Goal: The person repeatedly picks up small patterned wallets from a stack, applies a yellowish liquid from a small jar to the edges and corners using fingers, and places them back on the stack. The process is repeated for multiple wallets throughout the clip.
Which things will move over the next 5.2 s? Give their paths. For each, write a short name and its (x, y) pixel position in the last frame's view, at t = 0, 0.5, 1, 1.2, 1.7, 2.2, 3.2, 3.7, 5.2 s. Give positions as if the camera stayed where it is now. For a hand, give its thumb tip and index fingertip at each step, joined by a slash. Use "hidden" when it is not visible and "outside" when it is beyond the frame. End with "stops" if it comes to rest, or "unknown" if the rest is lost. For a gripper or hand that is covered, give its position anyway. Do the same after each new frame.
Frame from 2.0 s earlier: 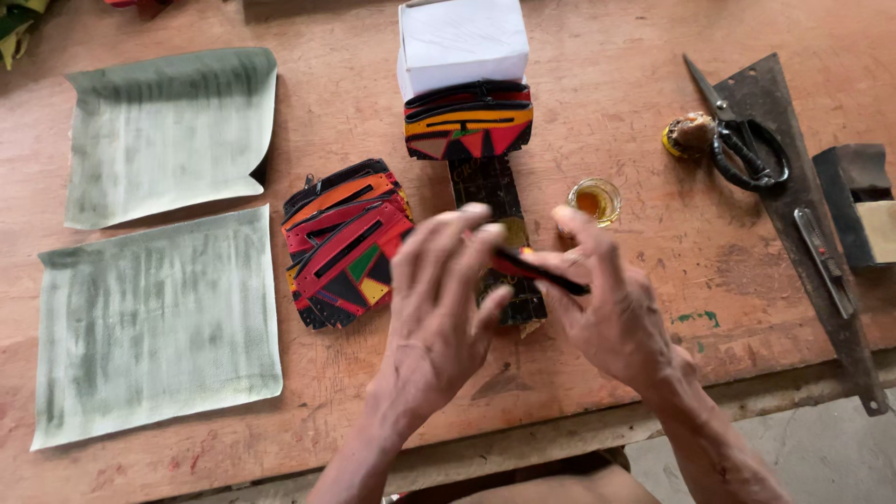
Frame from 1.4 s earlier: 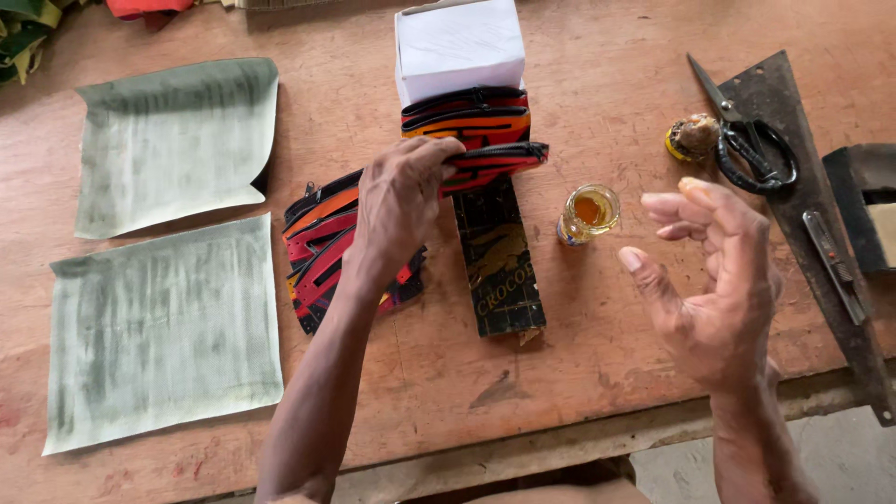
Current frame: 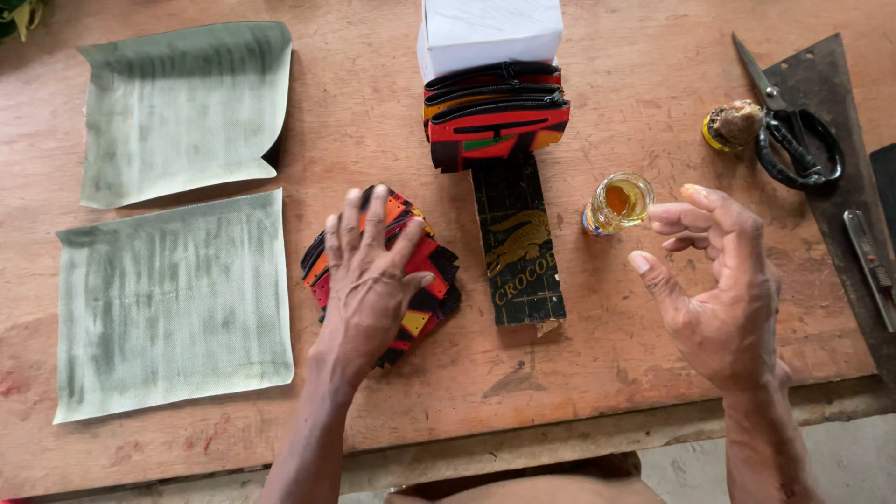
crimson-topped patchwork wallet: (396, 294) (473, 316) (522, 269) (519, 256) (512, 260) (526, 271) (529, 268) (523, 260) (559, 348)
left hand: (432, 277)/(414, 209) (495, 282)/(478, 248) (543, 289)/(532, 217) (538, 266)/(537, 204) (547, 259)/(525, 202) (559, 266)/(549, 229) (561, 275)/(552, 233) (545, 270)/(538, 222) (512, 385)/(590, 291)
right hand: (633, 255)/(691, 192) (536, 316)/(567, 230) (582, 273)/(608, 190) (631, 253)/(633, 200) (633, 244)/(634, 198) (614, 313)/(635, 241) (609, 285)/(615, 245) (532, 390)/(594, 234) (585, 325)/(655, 161)

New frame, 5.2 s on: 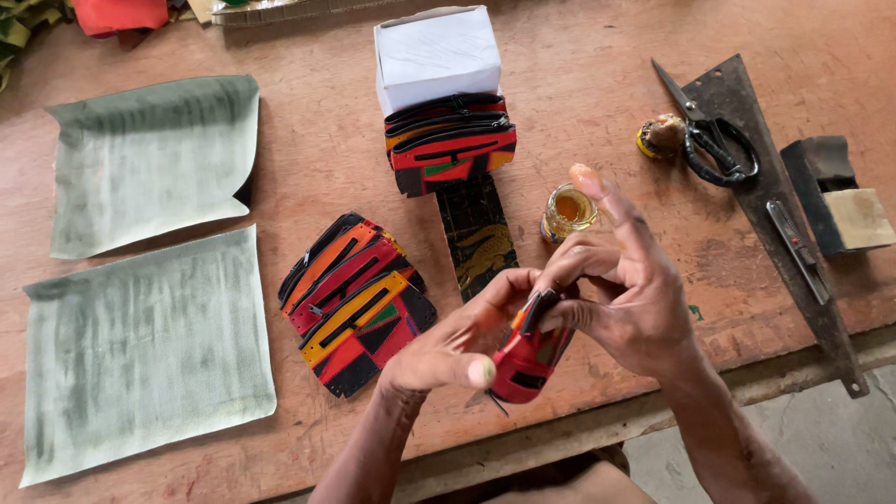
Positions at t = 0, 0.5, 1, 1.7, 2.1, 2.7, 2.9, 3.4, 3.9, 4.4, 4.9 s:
crimson-topped patchwork wallet: (529, 347) (460, 297) (443, 291) (430, 275) (422, 273) (423, 280) (427, 278) (427, 273) (446, 282) (504, 257) (466, 282)
left hand: (482, 373)/(548, 288) (514, 312)/(500, 263) (491, 288)/(480, 248) (475, 271)/(478, 223) (475, 259)/(461, 215) (466, 272)/(461, 235) (475, 268)/(467, 233) (468, 275)/(467, 225) (477, 302)/(481, 242) (517, 319)/(429, 204) (502, 305)/(478, 253)
right hand: (547, 318)/(589, 170) (565, 314)/(587, 239) (541, 315)/(531, 268) (516, 352)/(535, 254) (554, 375)/(515, 251) (519, 305)/(511, 245) (530, 297)/(526, 245) (516, 312)/(515, 249) (601, 294)/(716, 195) (548, 281)/(604, 193) (574, 271)/(579, 199)

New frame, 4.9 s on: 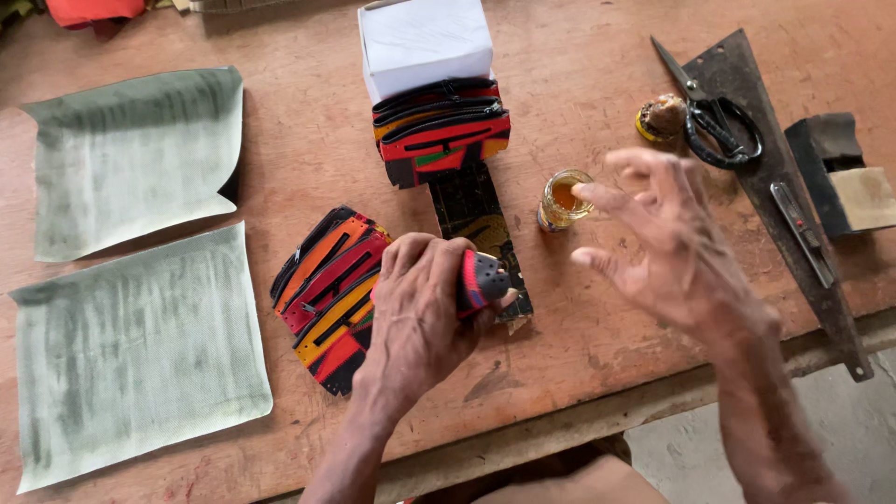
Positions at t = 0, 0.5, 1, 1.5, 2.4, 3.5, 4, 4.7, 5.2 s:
crimson-topped patchwork wallet: (459, 283) (464, 273) (459, 266) (449, 264) (421, 260) (475, 348) (491, 348) (514, 274) (487, 273)
left hand: (496, 305)/(470, 252) (516, 289)/(470, 234) (501, 269)/(487, 241) (496, 268)/(484, 241) (461, 253)/(464, 217) (508, 406)/(512, 377) (511, 412)/(533, 371) (553, 332)/(457, 193) (511, 290)/(491, 206)
right hand: (570, 269)/(574, 194) (569, 251)/(570, 204) (557, 317)/(565, 239) (545, 298)/(546, 244) (507, 381)/(511, 236) (582, 344)/(555, 326) (598, 333)/(664, 247) (550, 283)/(599, 198) (560, 269)/(577, 165)

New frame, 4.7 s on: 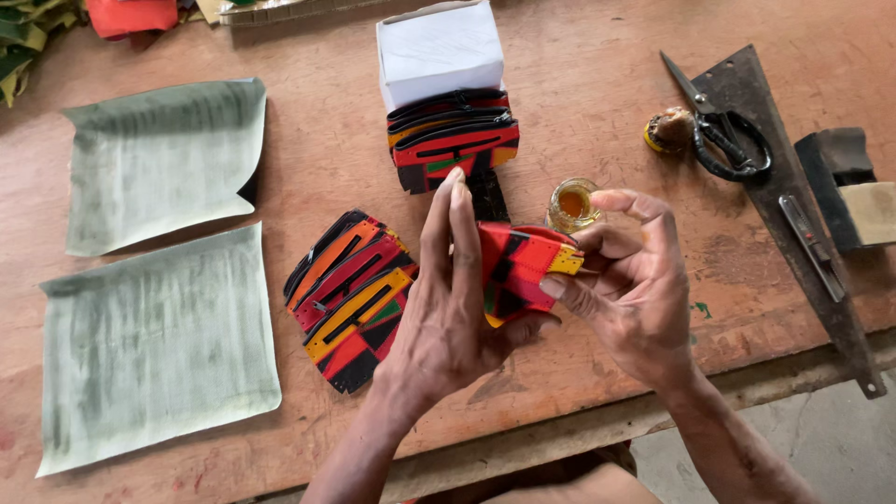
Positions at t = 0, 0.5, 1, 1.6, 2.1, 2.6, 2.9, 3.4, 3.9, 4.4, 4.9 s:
crimson-topped patchwork wallet: (515, 270) (489, 269) (471, 274) (486, 268) (487, 269) (486, 267) (490, 281) (460, 364) (461, 374) (471, 346) (484, 318)
left hand: (553, 329)/(458, 189) (513, 287)/(493, 203) (503, 285)/(481, 230) (509, 271)/(495, 237) (502, 275)/(490, 234) (499, 273)/(487, 237) (518, 297)/(504, 277) (524, 377)/(515, 362) (529, 395)/(508, 372) (525, 353)/(525, 320) (531, 336)/(522, 295)
right hand: (551, 280)/(602, 197) (561, 267)/(579, 163) (596, 242)/(582, 202) (552, 331)/(553, 256) (546, 304)/(537, 257) (552, 302)/(533, 257) (574, 289)/(552, 259) (581, 329)/(548, 306) (593, 299)/(552, 281) (570, 371)/(544, 324) (575, 364)/(561, 311)

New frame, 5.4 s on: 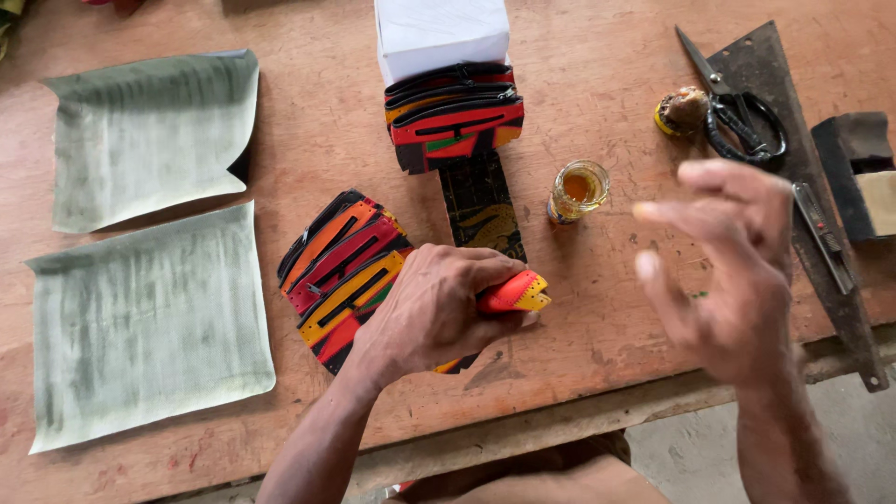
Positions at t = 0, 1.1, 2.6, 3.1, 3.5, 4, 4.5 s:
crimson-topped patchwork wallet: (486, 308) (485, 316) (487, 265) (536, 306) (492, 150) (488, 133) (460, 148)
yellow-topped patchwork wallet: (349, 312) (349, 312) (349, 312) (349, 312) (349, 312) (349, 312) (375, 286)
left hand: (530, 325)/(520, 288) (541, 311)/(538, 275) (500, 230)/(431, 190) (466, 314)/(505, 274) (446, 158)/(448, 132) (451, 150)/(449, 111) (407, 255)/(394, 209)
right hand: (630, 257)/(628, 219) (568, 356)/(544, 275) (554, 296)/(592, 206) (646, 275)/(566, 213) (601, 276)/(635, 200) (613, 284)/(644, 202) (602, 260)/(611, 205)

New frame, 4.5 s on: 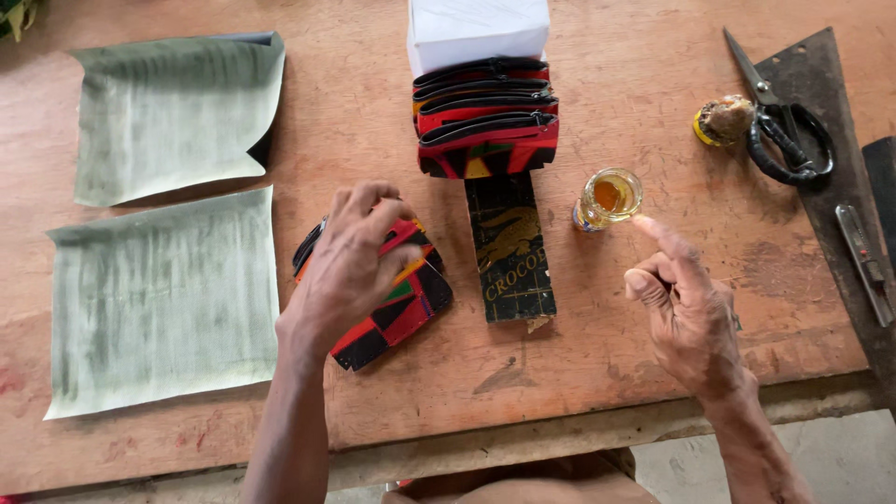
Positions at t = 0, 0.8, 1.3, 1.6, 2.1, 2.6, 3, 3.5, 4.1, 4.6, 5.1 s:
yellow-topped patchwork wallet: (385, 305) (407, 322) (461, 322) (477, 335) (490, 337) (514, 322) (504, 325) (503, 302) (509, 297) (510, 300) (460, 398)
left hand: (421, 259)/(411, 211) (407, 274)/(405, 250) (504, 311)/(475, 235) (489, 299)/(465, 254) (477, 288)/(473, 274) (543, 321)/(527, 240) (534, 305)/(513, 251) (526, 286)/(513, 262) (531, 294)/(520, 270) (530, 303)/(520, 272) (533, 383)/(537, 348)
right hand: (626, 278)/(641, 222) (616, 271)/(666, 187) (647, 250)/(655, 206) (593, 280)/(606, 226) (587, 280)/(604, 233) (559, 315)/(584, 227) (627, 255)/(626, 203) (639, 263)/(647, 219) (556, 347)/(553, 274) (556, 341)/(555, 278) (581, 358)/(561, 340)

